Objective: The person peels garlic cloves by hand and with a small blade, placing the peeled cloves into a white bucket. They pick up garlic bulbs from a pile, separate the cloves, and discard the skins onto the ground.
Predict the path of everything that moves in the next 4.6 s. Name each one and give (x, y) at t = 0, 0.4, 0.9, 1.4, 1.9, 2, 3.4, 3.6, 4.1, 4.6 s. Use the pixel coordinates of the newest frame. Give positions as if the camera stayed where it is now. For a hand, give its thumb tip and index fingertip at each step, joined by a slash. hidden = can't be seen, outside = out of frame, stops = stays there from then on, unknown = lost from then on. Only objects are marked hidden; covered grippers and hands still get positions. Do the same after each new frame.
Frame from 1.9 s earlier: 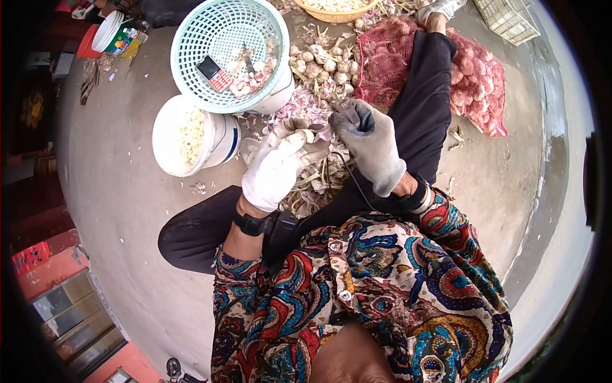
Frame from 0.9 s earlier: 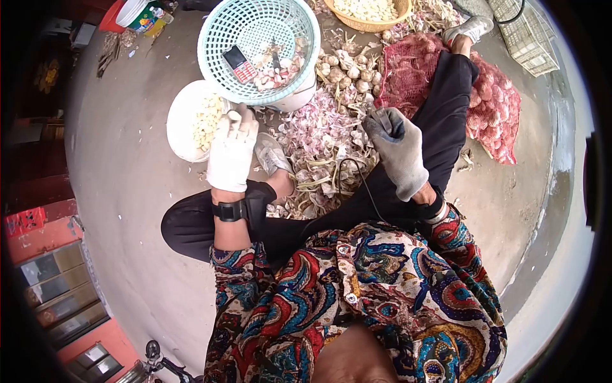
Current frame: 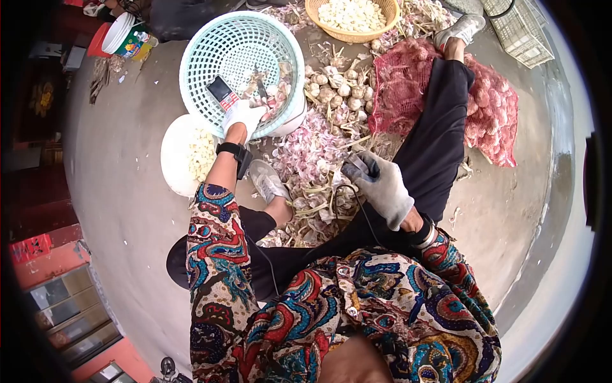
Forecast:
small metal peeling blade: (358, 164) (358, 164) (357, 160) (352, 155) (352, 150) (354, 148) (353, 163) (347, 172) (344, 172) (357, 162)
garlic clove: hidden hidden hidden hidden hidden hidden (318, 160) (327, 167) (328, 172) (313, 152)
left hand: (266, 108)/(258, 110) (270, 107)/(267, 112) (267, 112)/(267, 112) (275, 108)/(268, 107) (272, 100)/(274, 100) (263, 95)/(267, 93) (311, 165)/(319, 150) (316, 168)/(326, 156) (323, 178)/(331, 161) (313, 161)/(316, 140)
right hand: (348, 169)/(354, 167) (349, 171)/(356, 162) (347, 169)/(354, 158) (349, 158)/(349, 155) (349, 158)/(351, 151) (352, 154)/(353, 148) (362, 173)/(359, 161) (363, 178)/(358, 167) (356, 182)/(351, 173) (363, 166)/(364, 157)

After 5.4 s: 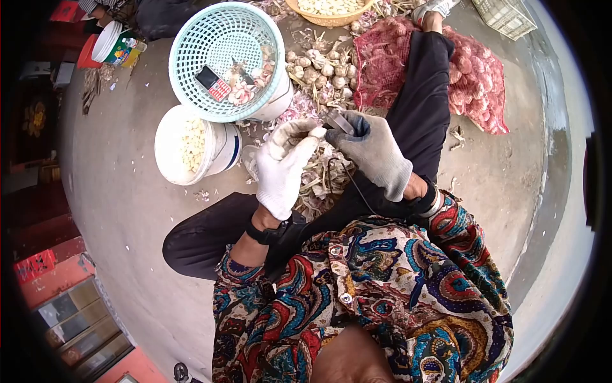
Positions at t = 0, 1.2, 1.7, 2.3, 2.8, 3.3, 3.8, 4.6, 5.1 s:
small metal peeling blade: (341, 123) (367, 99) (335, 129) (337, 145) (345, 127) (337, 146) (322, 122) (330, 153) (332, 154)
garlic clove: (318, 132) (303, 143) (317, 149) (316, 161) hidden hidden hidden hidden hidden
garlic clove: hidden hidden hidden hidden hidden hidden (270, 109) (315, 149) (314, 148)
left hand: (312, 139)/(312, 123) (302, 147)/(311, 128) (323, 162)/(307, 123) (314, 165)/(318, 133) (190, 134)/(177, 121) (228, 101)/(222, 98) (267, 109)/(270, 109) (303, 145)/(309, 139) (304, 144)/(312, 137)
right hand: (328, 134)/(330, 134) (349, 119)/(356, 125) (323, 142)/(329, 142) (328, 160)/(323, 140) (332, 138)/(342, 138) (331, 156)/(337, 143) (321, 134)/(325, 120) (341, 162)/(328, 139) (347, 164)/(339, 147)

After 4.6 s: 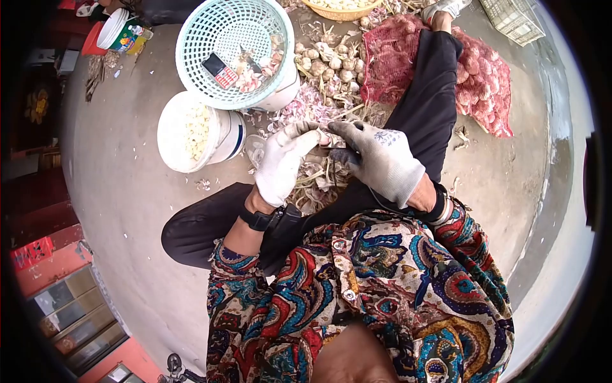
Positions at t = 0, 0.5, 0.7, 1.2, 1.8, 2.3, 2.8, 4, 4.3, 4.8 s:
small metal peeling blade: (338, 142) (340, 143) (340, 142) (351, 126) (340, 148) (344, 144) (353, 133) (371, 93) (355, 118) (340, 121)
garlic clove: (322, 138) (322, 137) (324, 139) (327, 152) (323, 142) (327, 143) (330, 147) (210, 127) hidden hidden
left hand: (310, 133)/(317, 127) (312, 132)/(319, 126) (315, 134)/(323, 129) (322, 153)/(332, 144) (315, 142)/(327, 135) (319, 145)/(332, 136) (327, 151)/(329, 127) (231, 144)/(237, 127) (224, 97)/(224, 93) (249, 86)/(243, 85)
right hand: (348, 151)/(336, 128) (354, 153)/(347, 136) (353, 155)/(348, 136) (360, 135)/(361, 123) (349, 158)/(346, 146) (348, 161)/(348, 151) (348, 144)/(353, 134) (355, 105)/(356, 109) (341, 124)/(348, 130) (338, 124)/(342, 125)

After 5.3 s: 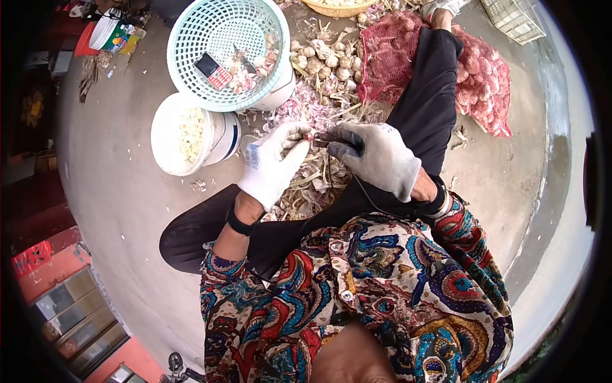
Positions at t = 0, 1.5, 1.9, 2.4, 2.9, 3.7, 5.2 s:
small metal peeling blade: (323, 140) (352, 138) (331, 155) (348, 129) (343, 129) (355, 114) (335, 168)
garlic clove: (308, 137) (308, 148) (318, 155) (304, 145) (319, 147) (303, 153) (319, 170)
left hand: (303, 145)/(305, 128) (309, 158)/(312, 139) (317, 163)/(323, 133) (301, 153)/(304, 134) (309, 145)/(317, 134) (297, 154)/(305, 131) (311, 168)/(318, 160)
right hand: (335, 148)/(334, 136) (356, 148)/(355, 141) (347, 163)/(345, 154) (339, 145)/(346, 143) (333, 146)/(331, 143) (343, 130)/(342, 125) (353, 178)/(350, 162)

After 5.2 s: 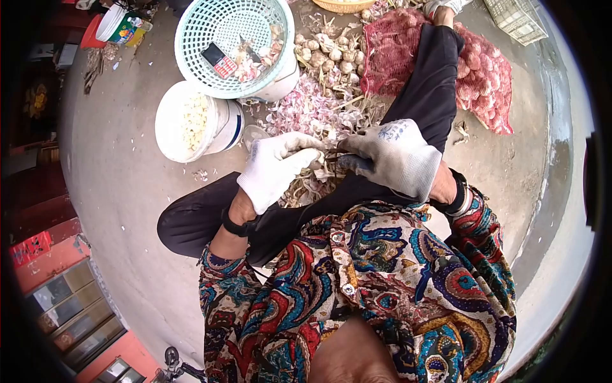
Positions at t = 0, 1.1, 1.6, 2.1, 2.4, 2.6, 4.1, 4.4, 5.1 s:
small metal peeling blade: (337, 153) (354, 104) (341, 125) (346, 110) (336, 94) (342, 100) (343, 112) (332, 128) (340, 104)
garlic clove: (320, 156) (242, 123) hidden hidden hidden hidden hidden hidden hidden
garlic clove: hidden hidden hidden (265, 57) (312, 93) (318, 103) hidden hidden hidden
left hand: (312, 153)/(320, 146) (244, 128)/(247, 117) (248, 73)/(245, 67) (265, 59)/(263, 60) (303, 94)/(310, 93) (314, 106)/(318, 103) (190, 106)/(183, 103) (255, 62)/(253, 57) (269, 47)/(272, 44)
right hand: (354, 164)/(352, 148) (344, 122)/(353, 123) (338, 135)/(339, 125) (342, 121)/(344, 113) (326, 103)/(329, 96) (330, 106)/(336, 108) (338, 122)/(339, 97) (332, 137)/(333, 109) (340, 114)/(339, 88)

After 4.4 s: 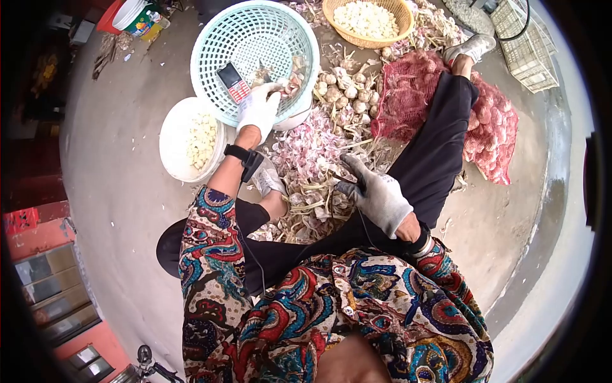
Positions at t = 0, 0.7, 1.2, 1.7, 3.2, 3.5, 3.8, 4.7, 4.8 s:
small metal peeling blade: (344, 178) (355, 156) (345, 177) (340, 215) (370, 190) (364, 189) (376, 176) (370, 169) (373, 166)
garlic clove: hidden (291, 82) (323, 171) (327, 208) (344, 186) (340, 190) (335, 191) hidden hidden
left hand: (275, 94)/(274, 87) (293, 84)/(297, 79) (320, 178)/(324, 162) (326, 217)/(330, 201) (335, 188)/(345, 176) (332, 191)/(343, 180) (330, 194)/(340, 179) (283, 97)/(280, 91) (284, 91)/(279, 90)
right hand: (343, 187)/(347, 159) (355, 166)/(357, 140) (354, 187)/(352, 174) (354, 221)/(348, 214) (351, 197)/(355, 198) (352, 196)/(354, 195) (357, 186)/(363, 191) (353, 173)/(364, 182) (354, 169)/(370, 181)

